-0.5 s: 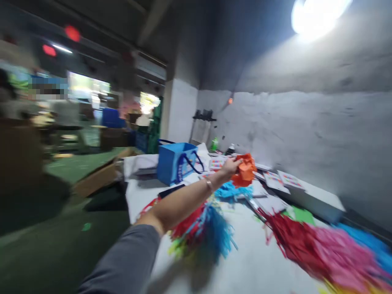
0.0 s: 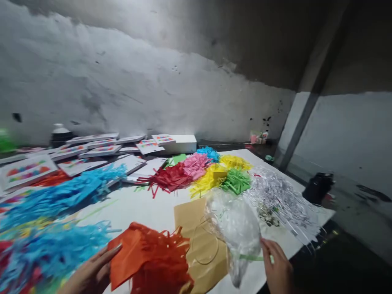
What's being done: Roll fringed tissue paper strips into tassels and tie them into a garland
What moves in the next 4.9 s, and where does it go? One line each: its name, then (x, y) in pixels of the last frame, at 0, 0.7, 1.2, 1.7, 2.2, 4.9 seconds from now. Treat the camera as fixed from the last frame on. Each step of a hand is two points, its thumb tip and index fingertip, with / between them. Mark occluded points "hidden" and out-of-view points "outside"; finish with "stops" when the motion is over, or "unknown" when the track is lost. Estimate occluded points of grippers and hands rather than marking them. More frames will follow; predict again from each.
stack of orange fringed tissue paper: (149, 257) (167, 273) (171, 287) outside outside (75, 207)
left hand: (122, 260)/(117, 248) (137, 266)/(143, 259) outside/(140, 272) outside outside/(152, 291) (107, 219)/(106, 200)
right hand: (261, 249)/(258, 243) (259, 217)/(259, 217) outside outside outside unknown

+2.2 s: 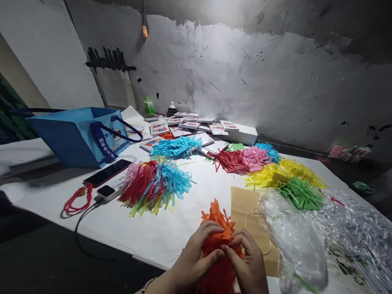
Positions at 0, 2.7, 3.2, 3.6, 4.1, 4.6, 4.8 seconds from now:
stack of orange fringed tissue paper: (217, 245) (176, 154) stops
orange fringed tissue paper sheet: hidden (227, 213) (232, 246) (230, 247) (252, 239) (218, 240) (219, 242)
left hand: (224, 250)/(226, 235) (199, 170)/(199, 157) (228, 257)/(230, 248) (235, 220)/(228, 232) (222, 241)/(228, 231) (205, 261)/(211, 256) (208, 259)/(210, 263)

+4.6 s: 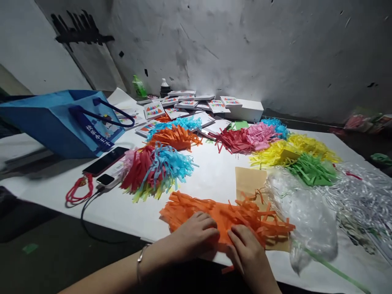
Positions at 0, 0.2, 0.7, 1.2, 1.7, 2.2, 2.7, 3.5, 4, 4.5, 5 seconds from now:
left hand: (211, 240)/(216, 235) (215, 238)/(216, 241) (210, 231)/(214, 235) (210, 227)/(213, 232) (211, 206)/(213, 214) (216, 212)/(219, 207) (210, 218)/(210, 222) (214, 214)/(214, 217) (210, 221)/(210, 225) (206, 218)/(208, 222) (212, 227)/(210, 230)
right hand: (232, 244)/(228, 233) (236, 248)/(231, 237) (232, 243)/(229, 234) (256, 231)/(260, 218) (240, 212)/(239, 224) (231, 221)/(226, 227) (238, 219)/(233, 223) (225, 218)/(222, 223) (238, 223)/(233, 226) (234, 217)/(234, 219) (235, 230)/(229, 231)

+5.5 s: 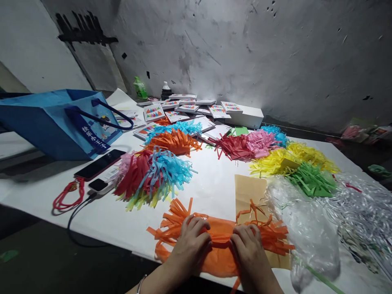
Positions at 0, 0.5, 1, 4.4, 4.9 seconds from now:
orange fringed tissue paper sheet: (220, 232) (221, 233) (220, 232) (324, 286) (313, 290)
left hand: (208, 237)/(209, 244) (208, 231)/(209, 234) (216, 235)/(214, 239) (329, 271)/(306, 267) (300, 215)/(296, 210)
right hand: (235, 239)/(230, 243) (235, 234)/(230, 236) (224, 238)/(221, 244) unknown

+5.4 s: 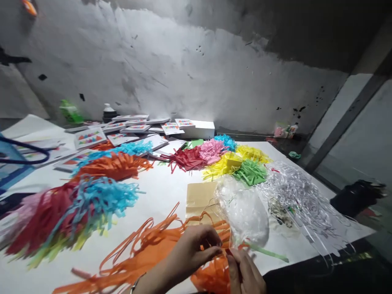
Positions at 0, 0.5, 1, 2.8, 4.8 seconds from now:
orange fringed tissue paper sheet: (219, 270) (199, 282) (195, 285) outside outside
left hand: (220, 250)/(220, 250) (192, 269)/(187, 259) (180, 270)/(183, 265) (181, 283)/outside (167, 280)/(166, 289)

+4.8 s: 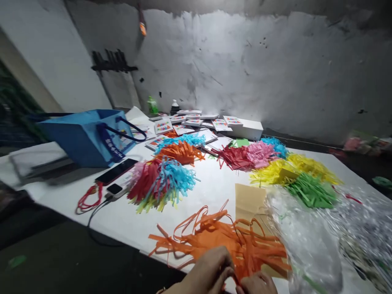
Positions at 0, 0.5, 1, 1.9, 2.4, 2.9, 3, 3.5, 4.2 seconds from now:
orange fringed tissue paper sheet: (236, 286) (170, 195) (153, 184) stops
orange fringed tissue paper sheet: (220, 242) (221, 247) (221, 251) (222, 250) (224, 254) (222, 252) (222, 252) (223, 246) (220, 240)
left hand: (234, 270)/(230, 276) (153, 155)/(160, 155) (216, 274)/(218, 262) (207, 226)/(206, 214) (216, 271)/(221, 275) (208, 224)/(208, 222) (207, 226)/(206, 215) (211, 238)/(211, 248) (205, 224)/(206, 222)

